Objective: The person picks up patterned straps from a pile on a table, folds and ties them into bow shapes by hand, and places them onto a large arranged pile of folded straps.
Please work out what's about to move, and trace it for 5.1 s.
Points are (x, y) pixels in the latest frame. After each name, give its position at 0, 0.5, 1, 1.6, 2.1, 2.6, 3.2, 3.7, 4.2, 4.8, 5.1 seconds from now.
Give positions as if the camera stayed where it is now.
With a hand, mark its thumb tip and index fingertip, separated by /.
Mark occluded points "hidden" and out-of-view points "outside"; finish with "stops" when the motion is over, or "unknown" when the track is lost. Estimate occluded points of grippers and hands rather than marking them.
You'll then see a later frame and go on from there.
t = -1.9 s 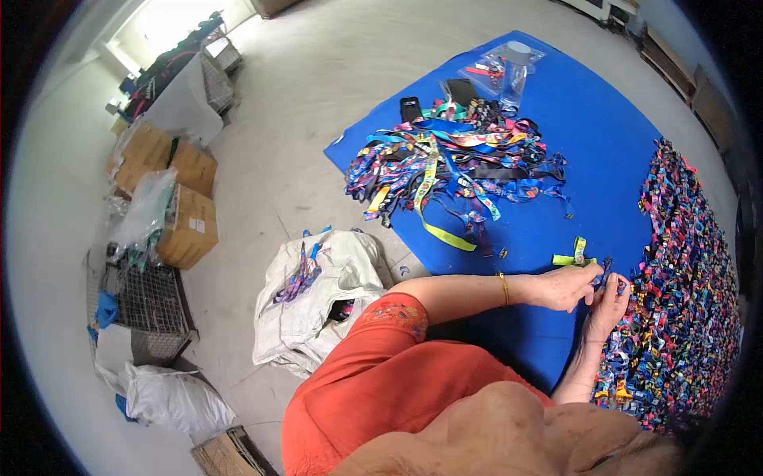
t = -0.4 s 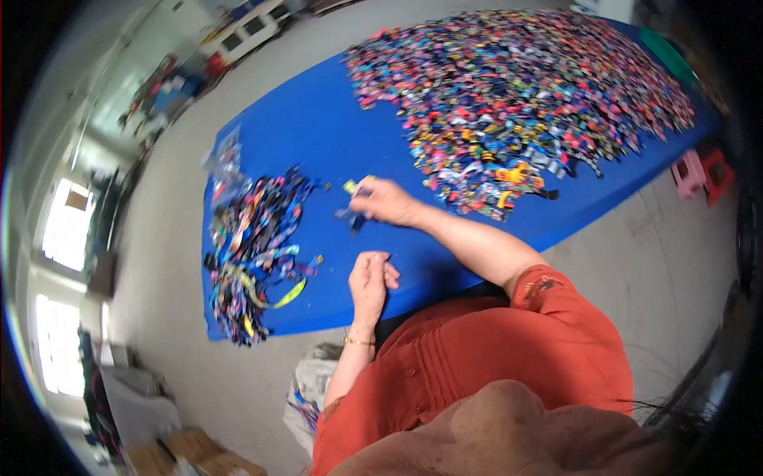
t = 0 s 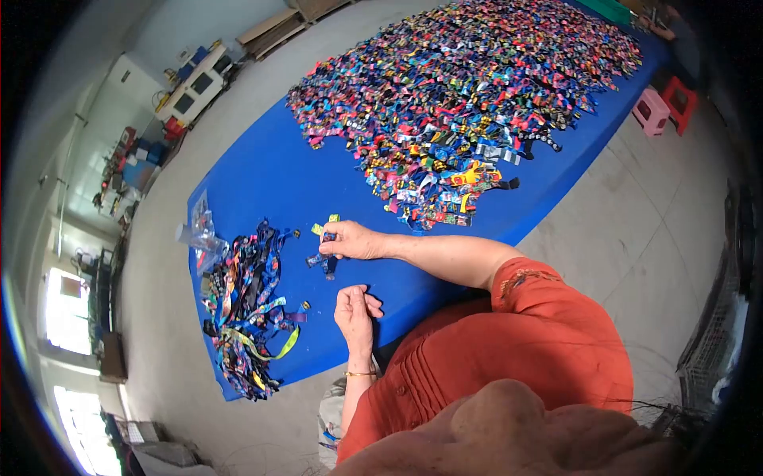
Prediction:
dark blue patterned strap bow: (325, 255) (323, 245) (326, 214) (325, 220) (325, 224) (332, 225) (332, 223) (322, 222) (325, 220) (327, 221) (318, 220)
left hand: (355, 288)/(366, 289) (315, 258)/(307, 255) (327, 215)/(331, 213) (325, 221)/(329, 214) (327, 222)/(331, 222) (337, 227)/(338, 225) (343, 224)/(345, 230) (329, 219)/(333, 229) (317, 222)/(322, 232) (319, 223)/(321, 229) (310, 220)/(312, 225)
right hand: (320, 250)/(323, 247) (320, 235)/(322, 234) (328, 206)/(332, 211) (330, 218)/(327, 218) (333, 214)/(337, 215) (327, 226)/(328, 216) (333, 217)/(334, 214) (331, 216)/(332, 210) (337, 217)/(331, 205) (336, 213)/(332, 214) (333, 214)/(333, 211)

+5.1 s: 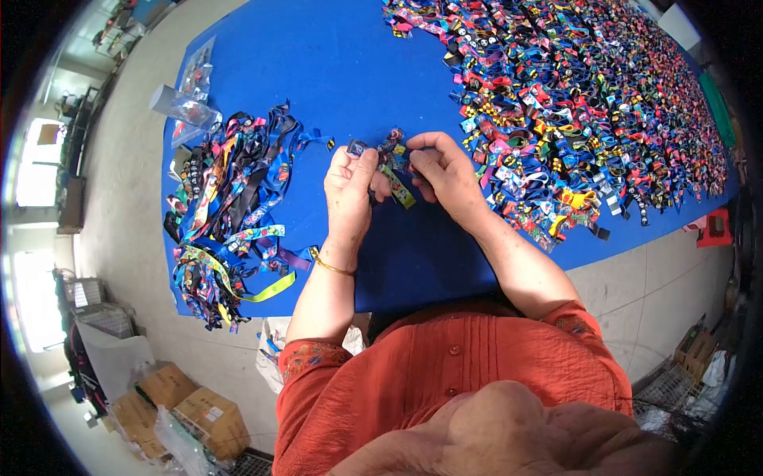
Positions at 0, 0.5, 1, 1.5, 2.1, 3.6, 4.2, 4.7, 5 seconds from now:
dark blue patterned strap bow: (385, 155) (395, 157) (402, 165) (400, 154) (416, 149) (409, 84) (413, 40) (416, 26) (411, 27)
left hand: (373, 150)/(371, 157) (404, 168)/(391, 180) (419, 177)/(400, 188) (396, 162)/(391, 170) (404, 171)/(406, 163) (389, 163)/(390, 153) (400, 170)/(402, 164) (406, 173)/(407, 169) (411, 176)/(412, 172)
right hand: (412, 157)/(411, 150) (414, 157)/(420, 151) (413, 159)/(418, 157) (406, 163)/(409, 157) (424, 148)/(427, 144) (427, 81)/(430, 75) (432, 33)/(428, 29) (436, 19)/(433, 17) (423, 23)/(423, 19)

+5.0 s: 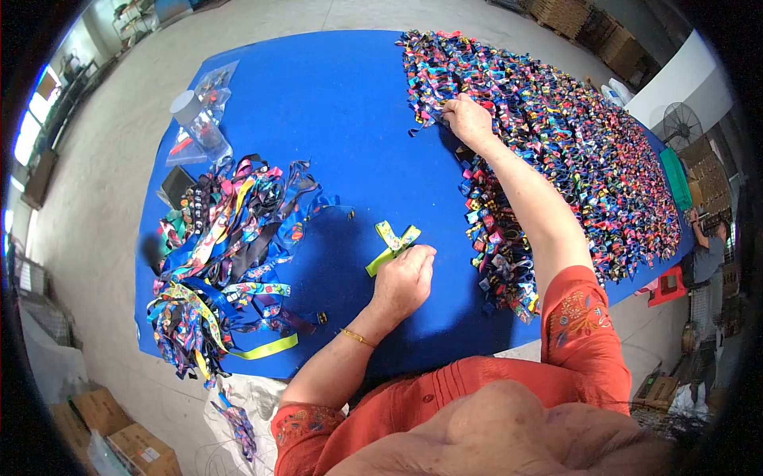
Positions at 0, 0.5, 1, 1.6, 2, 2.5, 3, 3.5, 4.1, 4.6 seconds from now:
left hand: (431, 257)/(432, 254) (431, 260)/(433, 256) (430, 258)/(432, 253) (414, 246)/(413, 242) (425, 251)/(424, 248) (425, 255)/(424, 251) (384, 230)/(385, 224) (389, 231)/(386, 226) (401, 242)/(377, 227) (400, 246)/(386, 250)
right hand: (448, 116)/(447, 112) (447, 114)/(451, 110) (452, 113)/(458, 105) (427, 302)/(431, 296) (386, 379)/(385, 376) (374, 376)/(376, 372) (385, 379)/(386, 373) stops

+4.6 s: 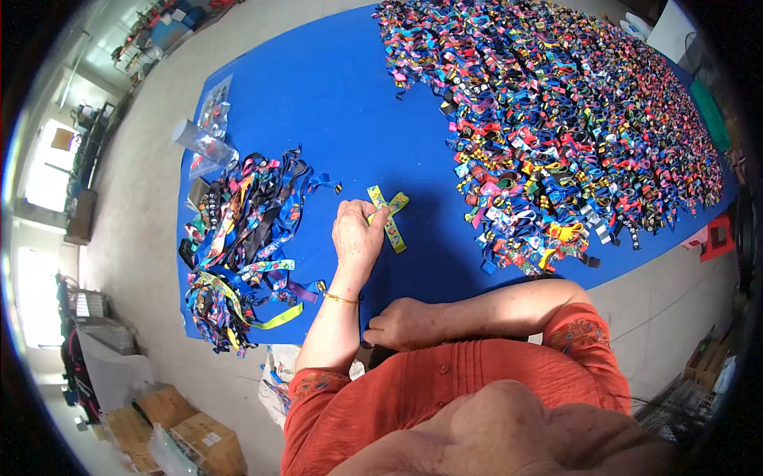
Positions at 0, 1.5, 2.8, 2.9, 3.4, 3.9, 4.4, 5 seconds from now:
neon yellow patterned strap bow: (386, 215) (386, 203) (417, 90) (416, 87) (418, 83) stops
left hand: (384, 211)/(371, 217) (389, 207)/(386, 201) (390, 209)/(388, 210) stops
right hand: (383, 342)/(382, 337) (397, 198)/(405, 189) (421, 85)/(422, 80) (421, 82)/(420, 76) (422, 74)/(420, 67) (417, 80)/(425, 75) outside/(536, 449) (610, 464)/(573, 425)

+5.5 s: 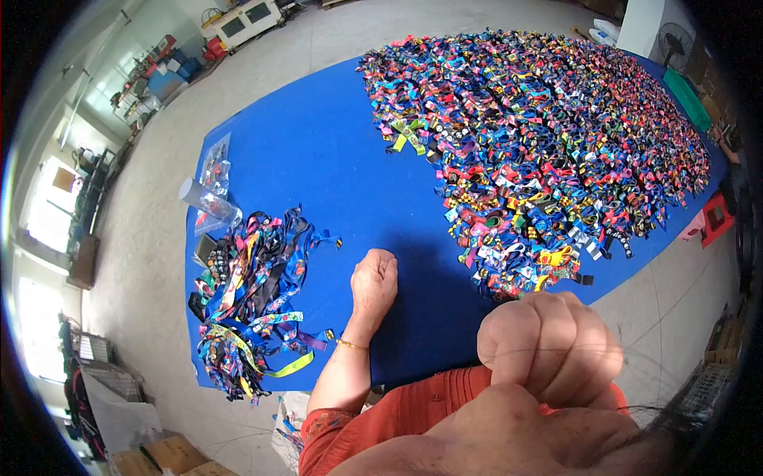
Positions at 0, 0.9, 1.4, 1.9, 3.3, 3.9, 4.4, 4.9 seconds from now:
right hand: (562, 474)/(540, 437) (518, 421)/(530, 405) (536, 386)/(550, 394) (569, 422)/(537, 406) (580, 363)/(524, 381) (566, 395)/(536, 389) (489, 163)/(487, 232) (341, 330)/(365, 338)

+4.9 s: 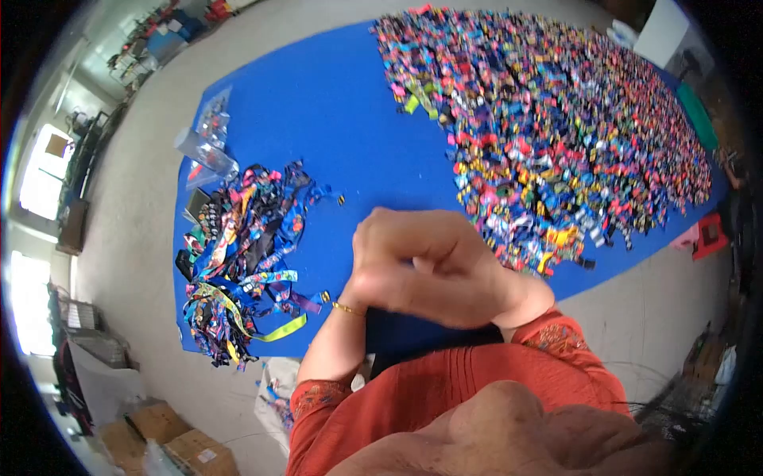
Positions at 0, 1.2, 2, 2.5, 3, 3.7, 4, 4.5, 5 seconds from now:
neon yellow patterned strap bow: (420, 96) (438, 95) (427, 101) (424, 96) (417, 96) stops
left hand: (395, 224)/(392, 223) (424, 105)/(431, 92) (418, 97)/(420, 88) (422, 91)/(413, 81) (422, 215)/(401, 222) (379, 323)/(372, 346) (379, 322)/(372, 343) stops
right hand: (367, 282)/(390, 294) (414, 396)/(419, 372) (440, 368)/(429, 336) (395, 374)/(392, 344) (440, 419)/(455, 380) (418, 439)/(395, 429) (410, 432)/(381, 424) (419, 433)/(388, 425) (386, 392)/(398, 360)

